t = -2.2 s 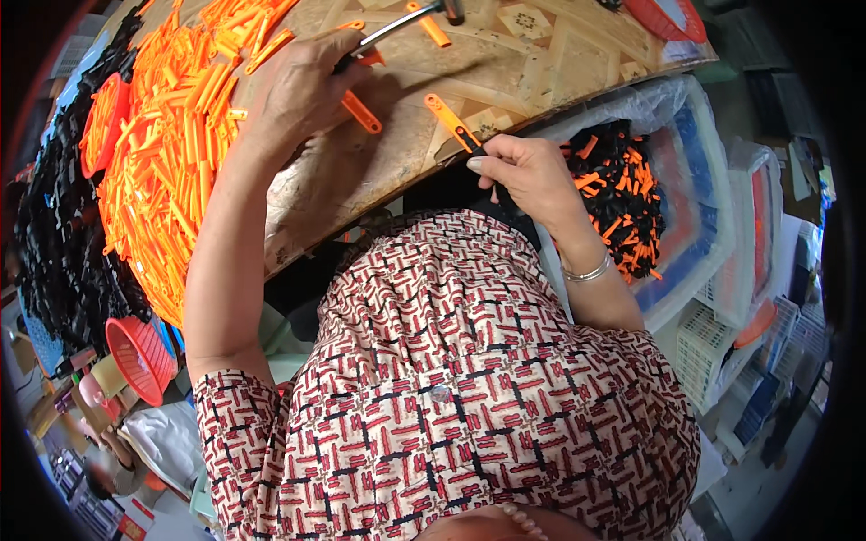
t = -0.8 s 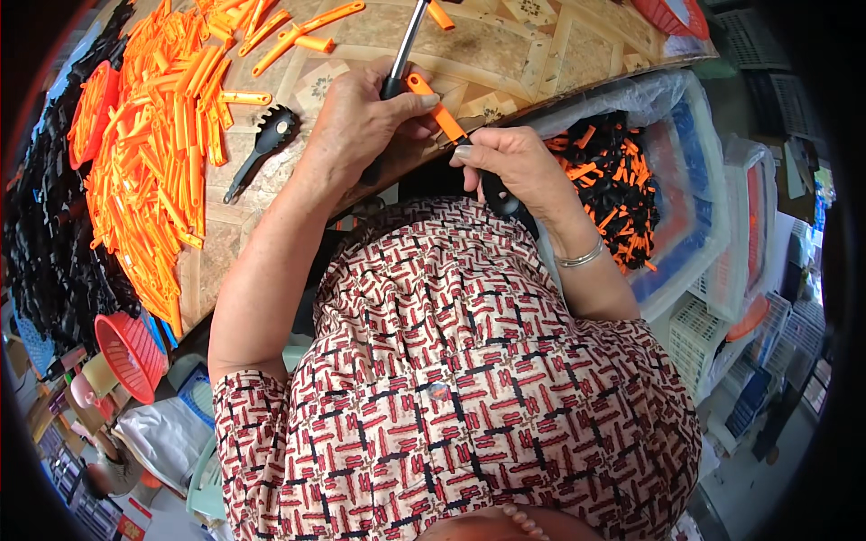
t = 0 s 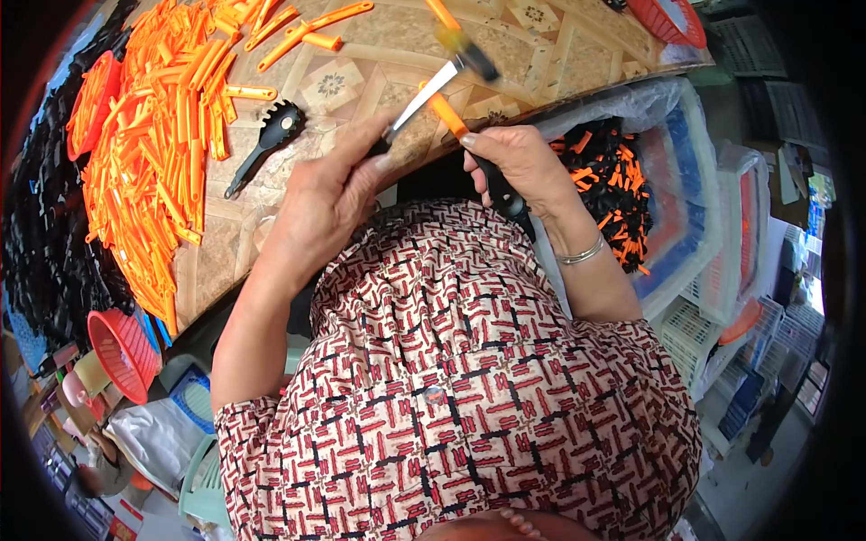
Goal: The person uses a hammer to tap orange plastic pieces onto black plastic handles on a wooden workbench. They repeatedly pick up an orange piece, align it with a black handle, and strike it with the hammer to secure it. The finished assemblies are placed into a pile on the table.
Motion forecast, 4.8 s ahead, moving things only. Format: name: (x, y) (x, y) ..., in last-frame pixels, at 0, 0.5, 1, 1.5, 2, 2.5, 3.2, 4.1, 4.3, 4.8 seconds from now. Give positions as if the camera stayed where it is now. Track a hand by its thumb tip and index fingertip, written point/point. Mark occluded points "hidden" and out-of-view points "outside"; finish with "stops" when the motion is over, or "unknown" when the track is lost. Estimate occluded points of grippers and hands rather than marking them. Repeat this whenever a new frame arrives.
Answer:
small mallet with metal shaft: (422, 97) (408, 134) (403, 113) (267, 94) (289, 88) outside (478, 59) (488, 64) (496, 73) (391, 55)
black pasta server with orange handle: hidden hidden hidden outside outside (532, 82) (475, 136) stops
orange handle cover: (442, 14) (442, 14) (442, 14) (442, 14) (442, 14) (439, 18) (446, 117) (464, 123) (465, 123) (458, 109)
left hand: (383, 162)/(388, 112) (343, 196)/(370, 151) (356, 190)/(371, 145) (296, 151)/(291, 138) (314, 141)/(310, 136) (424, 12)/outside (429, 112)/(420, 99) (449, 109)/(438, 87) (452, 108)/(442, 82) (360, 145)/(360, 84)
right hand: (463, 136)/(469, 167) (457, 132)/(460, 160) (462, 135)/(465, 161) (611, 48)/(619, 51) outside (542, 93)/(527, 98) (478, 145)/(467, 159) (486, 139)/(473, 154) (483, 133)/(475, 159) (473, 131)/(468, 158)

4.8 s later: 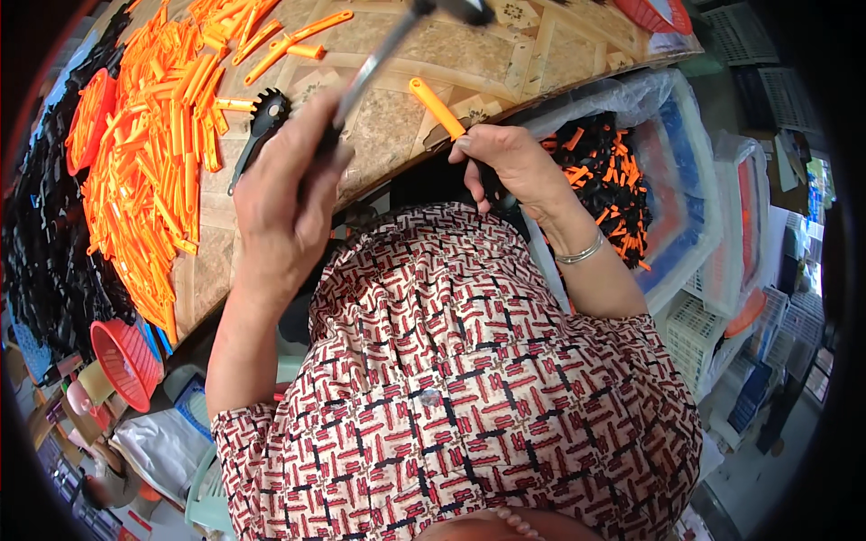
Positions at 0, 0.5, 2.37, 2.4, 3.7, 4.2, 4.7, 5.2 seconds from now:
small mallet with metal shaft: (372, 65) (402, 139) outside outside (423, 60) (386, 99) (320, 101) (289, 118)
black pasta server with orange handle: hidden hidden (465, 125) (468, 126) (452, 145) (451, 148) (450, 147) hidden
orange handle cover: (306, 51) (306, 51) (324, 50) (329, 48) (427, 121) (424, 121) (424, 120) hidden
left hand: (346, 156)/(343, 96) (345, 206)/(369, 162) (322, 18)/(308, 9) (333, 15)/(321, 5) (407, 102)/(393, 75) (335, 173)/(349, 118) (310, 188)/(301, 145) (284, 175)/(270, 138)
right hand: (458, 135)/(455, 163) (452, 138)/(447, 161) (471, 130)/(471, 131) (470, 135)/(469, 137) (446, 135)/(450, 164) (442, 134)/(446, 162) (441, 140)/(446, 161) (607, 93)/(614, 94)

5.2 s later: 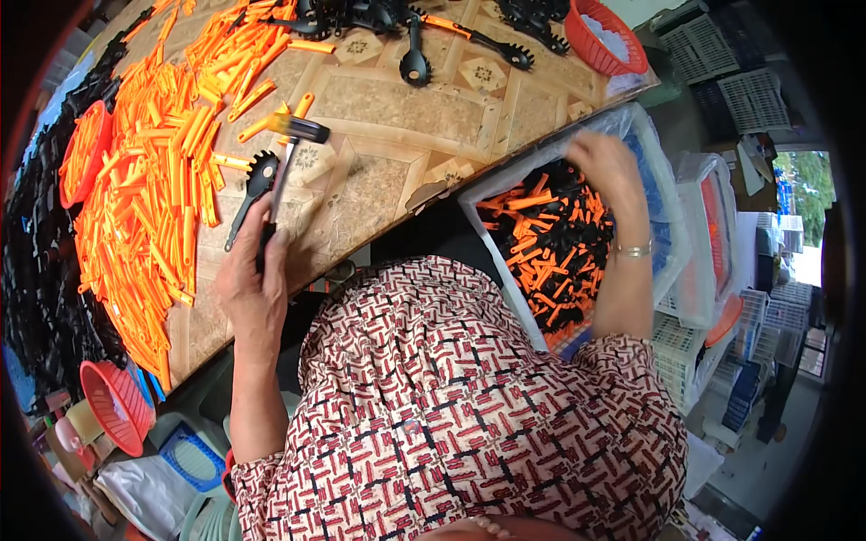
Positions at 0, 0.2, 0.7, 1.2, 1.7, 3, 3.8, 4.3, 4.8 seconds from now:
small mallet with metal shaft: (281, 180) (296, 165) (208, 109) (267, 45) (298, 52) (456, 148) (388, 193) (298, 171) (305, 160)
black pasta server with orange handle: (476, 37) (473, 36) (495, 60) (494, 35) (444, 208) (439, 211) (434, 214) (490, 209) hidden
orange handle cover: (311, 46) (311, 46) (311, 46) (311, 46) (311, 62) (421, 194) (413, 188) (464, 184) hidden
left hand: (277, 235)/(264, 198) (282, 211)/(269, 187) (229, 155)/(214, 162) (273, 65)/(262, 59) (320, 58)/(298, 58) (417, 167)/(424, 147) (331, 254)/(358, 219) (282, 229)/(270, 189) (291, 200)/(278, 183)
right hand: (569, 145)/(577, 145) (515, 52)/(517, 41) (506, 68)/(516, 61) (507, 41)/(512, 32) (449, 220)/(453, 216) (429, 196)/(433, 222) (424, 201)/(424, 218) (487, 200)/(491, 215) (402, 56)/(409, 35)

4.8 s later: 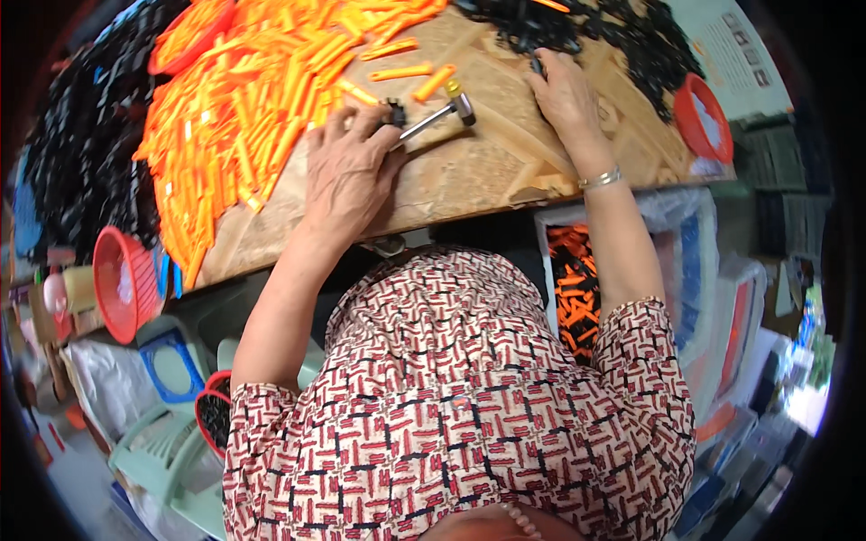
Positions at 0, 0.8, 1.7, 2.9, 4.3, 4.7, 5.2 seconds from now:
small mallet with metal shaft: (425, 123) (408, 50) (374, 58) (417, 96) (508, 141) (515, 169) (508, 175)
black pasta server head: (536, 62) (567, 63) (536, 148) (538, 145) (545, 230) (539, 236) (503, 205)
orange handle cover: hidden hidden (445, 85) (445, 85) (520, 173) (518, 190) (508, 190)
left hand: (397, 153)/(391, 133) (394, 86)/(385, 71) (363, 89)/(348, 79) (415, 123)/(415, 112) (485, 172)/(492, 154) (480, 180)/(490, 162) (459, 183)/(459, 173)
right hand: (530, 68)/(541, 53) (570, 76)/(566, 52) (533, 157)/(542, 146) (535, 153)/(523, 146) (536, 199)/(507, 213) (525, 207)/(501, 226) (500, 209)/(515, 211)

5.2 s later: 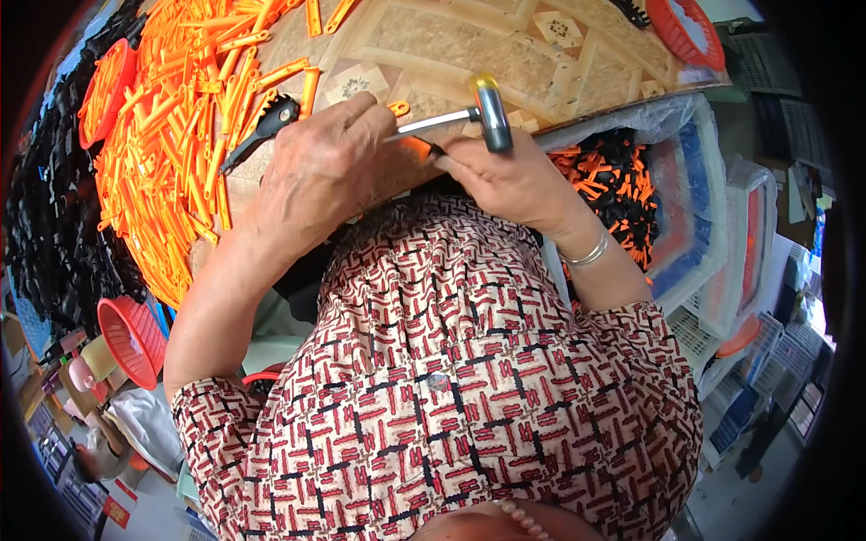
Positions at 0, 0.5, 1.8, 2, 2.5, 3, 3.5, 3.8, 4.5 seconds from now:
small mallet with metal shaft: (433, 122) (433, 121) (394, 83) (403, 86) (397, 90) (374, 81) (380, 118) (409, 121) (297, 69)
black pasta server head: (441, 154) (452, 159) (464, 165) (465, 164) (465, 178) (478, 182) (480, 178) (479, 177) (464, 162)
orange handle half with hole: (395, 110) (395, 110) (421, 116) (438, 116) (430, 121) (431, 115) (430, 116) (439, 112) (437, 119)
orange handle cover: (417, 146) (420, 146) (424, 133) (443, 133) (439, 137) (439, 123) (439, 121) (691, 114) hidden
left hand: (381, 147)/(372, 138) (387, 145)/(389, 129) (427, 113)/(419, 106) (439, 111)/(431, 105) (437, 112)/(421, 108) (402, 100)/(403, 87) (361, 166)/(371, 109) (369, 169)/(394, 120) (300, 92)/(287, 77)
right hand: (437, 160)/(458, 157) (449, 155)/(445, 178) (451, 178)/(471, 185) (449, 178)/(471, 187) (443, 169)/(456, 192) (452, 142)/(458, 177) (453, 136)/(460, 169) (454, 138)/(460, 170) (458, 164)/(455, 186)

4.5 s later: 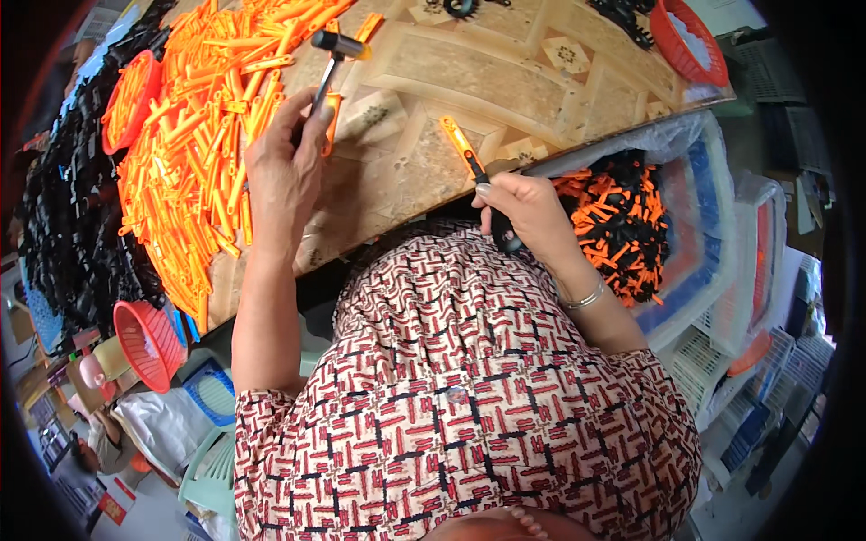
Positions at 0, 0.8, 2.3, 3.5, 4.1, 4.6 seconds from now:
small mallet with metal shaft: (323, 89) (423, 80) (320, 76) (468, 132) (460, 123) (443, 167)
orange handle half with hole: (460, 143) (456, 149) (448, 148) (461, 165) (458, 154) (448, 145)
orange handle cover: (332, 122) (439, 123) (324, 158) stops
orange handle cover: hidden hidden (321, 84) (460, 163) stops
left hand: (327, 113)/(314, 97) (407, 123)/(411, 115) (306, 86)/(302, 75) (449, 148)/(450, 133) (438, 135)/(440, 114) (404, 202)/(433, 154)

